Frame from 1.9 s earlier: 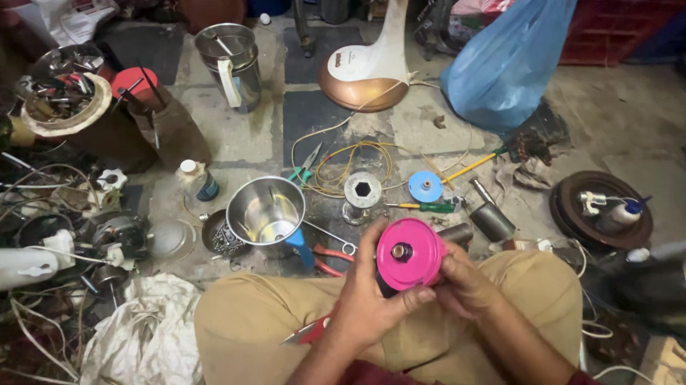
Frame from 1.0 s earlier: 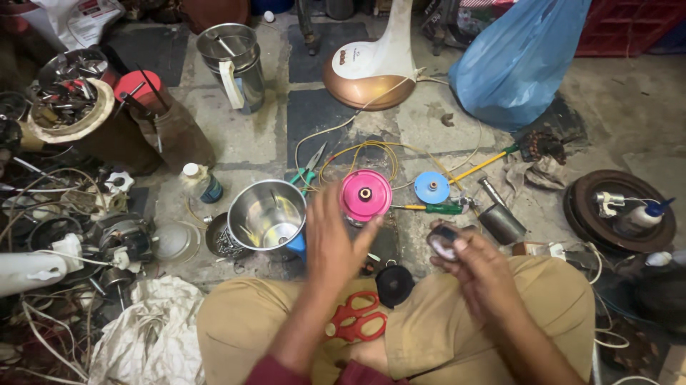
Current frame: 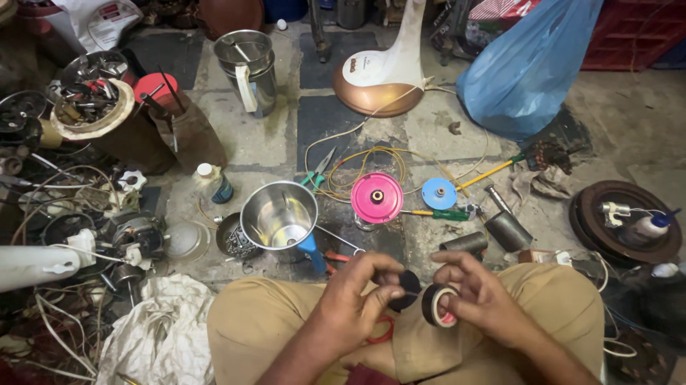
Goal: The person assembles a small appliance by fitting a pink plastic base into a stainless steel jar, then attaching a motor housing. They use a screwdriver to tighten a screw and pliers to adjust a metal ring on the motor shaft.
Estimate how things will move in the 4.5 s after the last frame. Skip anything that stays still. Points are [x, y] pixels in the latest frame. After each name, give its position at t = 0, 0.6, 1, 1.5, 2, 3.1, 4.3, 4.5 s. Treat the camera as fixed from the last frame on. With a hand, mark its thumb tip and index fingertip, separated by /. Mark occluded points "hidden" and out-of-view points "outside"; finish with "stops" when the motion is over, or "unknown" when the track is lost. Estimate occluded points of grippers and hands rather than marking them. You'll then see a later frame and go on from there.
pink plastic jar base: [376, 198] [376, 198] [376, 198] [374, 201] [376, 205] [410, 266] [375, 242] [371, 236]
roll of black tape: [439, 305] [408, 183] [395, 166] [388, 169] [405, 186] hidden [418, 207] [415, 208]
left hand: [396, 291]/[397, 274] [342, 201]/[352, 185] [344, 188]/[349, 181] [357, 185]/[347, 181] [358, 189]/[353, 183] [451, 311]/[444, 280] [339, 265]/[360, 209] [342, 244]/[348, 205]
right hand: [445, 303]/[437, 267] [402, 199]/[412, 193] [382, 176]/[385, 158] [376, 186]/[380, 161] [389, 200]/[391, 180] [479, 300]/[489, 280] [388, 215]/[390, 216] [388, 216]/[389, 217]

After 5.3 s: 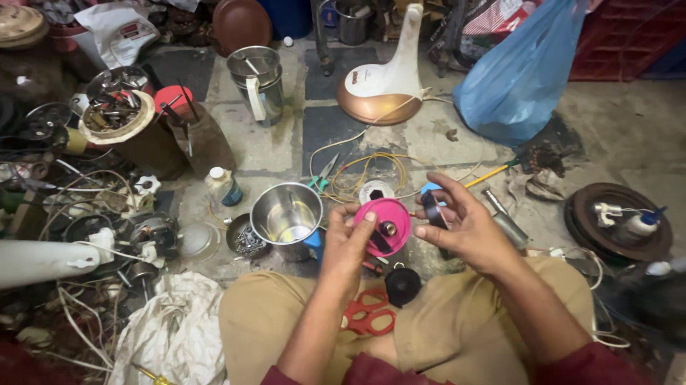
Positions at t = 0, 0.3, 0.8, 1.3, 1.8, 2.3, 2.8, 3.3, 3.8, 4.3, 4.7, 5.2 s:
pink plastic jar base: [383, 227] [389, 228] [382, 218] [374, 222] [372, 230] [340, 217] [351, 212] [349, 212] [347, 219] [333, 218] [334, 222] [344, 222]
roll of black tape: [434, 210] [422, 214] [406, 220] [396, 221] [388, 216] [380, 218] [387, 220] [385, 213] [371, 214] [370, 217] [387, 218] [389, 219]
left hand: [369, 218]/[361, 208] [373, 222]/[376, 200] [379, 219]/[371, 199] [378, 211]/[371, 204] [356, 216]/[360, 206] [358, 214]/[353, 206] [347, 203]/[336, 204] [325, 204]/[329, 202] [324, 210]/[330, 206] [332, 207]/[315, 205] [331, 216]/[311, 220] [358, 226]/[330, 200]
right hand: [419, 233]/[428, 182] [414, 240]/[420, 201] [394, 233]/[400, 215] [386, 240]/[392, 215] [385, 235]/[391, 213] [370, 238]/[381, 213] [371, 217]/[380, 213] [366, 209]/[372, 203] [352, 212]/[360, 206] [346, 216]/[359, 215] [366, 223]/[378, 207] [370, 222]/[375, 215]

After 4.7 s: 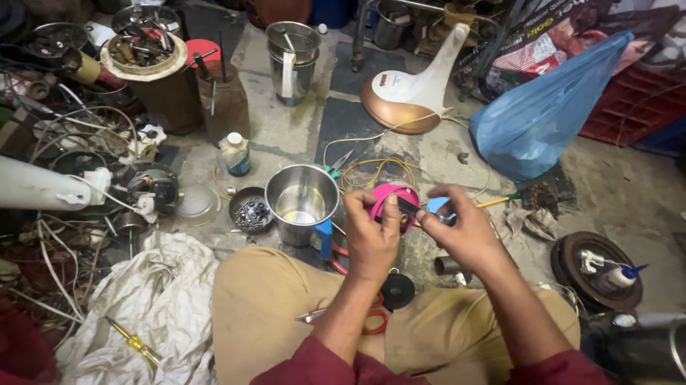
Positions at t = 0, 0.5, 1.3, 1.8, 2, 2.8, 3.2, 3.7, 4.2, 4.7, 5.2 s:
pink plastic jar base: [394, 206] [405, 209] [430, 217] [424, 226] [427, 227] [414, 223] [407, 224] [414, 225] [414, 225] [418, 224] [442, 216]
roll of black tape: [442, 215] [441, 217] [462, 219] [454, 225] [454, 225] [446, 226] [436, 229] [446, 230] [446, 229] [454, 229] [474, 226]
left hand: [394, 199]/[370, 200] [422, 215]/[392, 185] [421, 205]/[423, 191] [424, 232]/[409, 221] [421, 227]/[410, 220] [411, 232]/[403, 238] [398, 229]/[390, 233] [401, 226]/[396, 227] [400, 230]/[394, 234] [422, 225]/[409, 206] [445, 234]/[439, 200]
right hand: [420, 215]/[431, 202] [422, 216]/[425, 210] [443, 217]/[455, 208] [439, 228]/[450, 223] [439, 227]/[452, 219] [431, 229]/[446, 220] [421, 230]/[432, 222] [427, 229]/[438, 221] [426, 226]/[439, 220] [433, 225]/[445, 218] [455, 228]/[464, 214]

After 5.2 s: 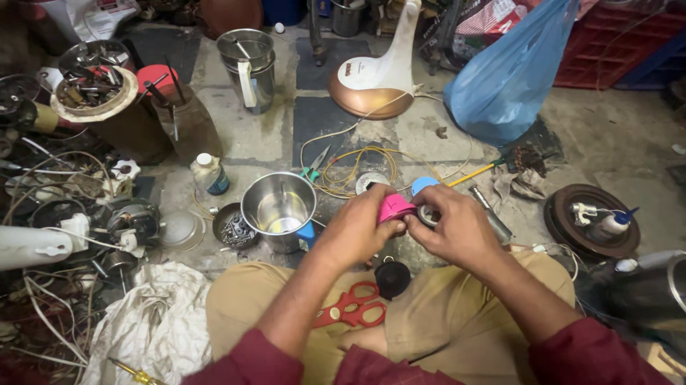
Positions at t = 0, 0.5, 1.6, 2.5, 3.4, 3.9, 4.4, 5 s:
pink plastic jar base: [394, 210] [408, 228] [387, 202] [401, 204] [375, 210] [353, 219] [372, 233] hidden
roll of black tape: [428, 215] [430, 247] hidden hidden hidden hidden hidden hidden
black rubber gasket disc: [391, 278] [391, 278] [391, 278] [391, 278] [391, 278] [407, 228] [378, 233] [323, 246]
left hand: [400, 228]/[390, 194] [418, 243]/[413, 216] [366, 200]/[378, 174] [390, 213]/[382, 177] [346, 203]/[369, 195] [330, 211]/[348, 200] [345, 218]/[370, 207] [285, 234]/[323, 223]
right hand: [409, 220]/[417, 203] [425, 254]/[422, 225] [423, 199]/[413, 174] [418, 186]/[410, 176] [413, 196]/[407, 199] [424, 218]/[425, 209] [383, 245]/[382, 209] [400, 238]/[400, 215]

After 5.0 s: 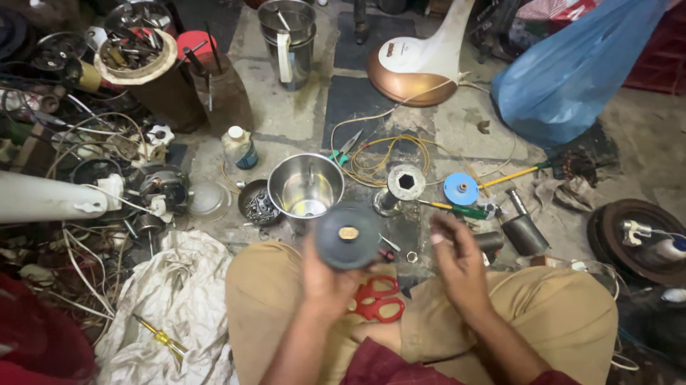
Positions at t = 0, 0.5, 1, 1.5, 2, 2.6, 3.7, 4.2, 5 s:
black rubber gasket disc: [347, 236] [258, 245] [254, 219] hidden hidden hidden hidden hidden hidden
stainless steel jar with blue handle: [305, 189] [305, 188] [345, 188] [340, 211] [337, 215] [335, 212] [291, 176] [303, 175] [322, 176]
small metal nut: [412, 257] [412, 257] [412, 257] hidden hidden hidden hidden hidden [397, 251]
left hand: [312, 223]/[352, 216] [228, 243]/[257, 226] [239, 211]/[267, 192] [251, 211]/[288, 195] [253, 212]/[294, 197] [244, 211]/[288, 196] [261, 187]/[284, 171] [259, 188]/[281, 171] [243, 186]/[275, 171]
right hand: [434, 241]/[436, 216] [315, 227]/[323, 195] [376, 238]/[384, 221] [347, 260]/[351, 238] [344, 264]/[345, 238] [344, 263]/[346, 239] [385, 213]/[382, 214] [359, 226]/[354, 215] [372, 242]/[374, 235]

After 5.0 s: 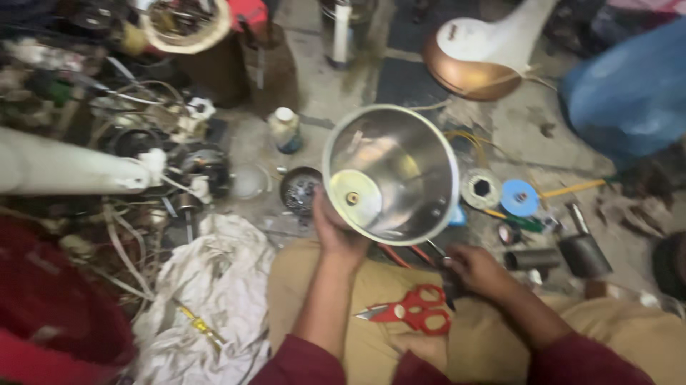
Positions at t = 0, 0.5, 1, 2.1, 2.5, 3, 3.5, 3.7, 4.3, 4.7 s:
pink plastic jar base: hidden hidden hidden hidden hidden hidden hidden hidden [409, 282] [464, 320]
stainless steel jar with blue handle: [388, 178] [411, 217] [412, 210] [385, 227] [390, 226] [402, 211] [417, 221] [435, 231] [557, 318] [612, 351]
small metal nut: [447, 261] [383, 224] hidden hidden hidden hidden hidden hidden hidden hidden
left hand: [314, 189]/[349, 173] [324, 201]/[366, 186] [329, 196]/[367, 184] [292, 210]/[346, 192] [294, 209]/[345, 195] [318, 208]/[360, 192] [329, 206]/[369, 194] [340, 216]/[375, 205] [425, 310]/[404, 235] [499, 384]/[442, 264]
right hand: [441, 259]/[442, 250] [390, 238]/[387, 214] [378, 215]/[380, 206] [323, 252]/[331, 241] [357, 233]/[363, 226] [354, 234]/[372, 224] [372, 248]/[370, 241] [375, 265]/[371, 255] [487, 327]/[475, 310] [532, 331]/[515, 312]

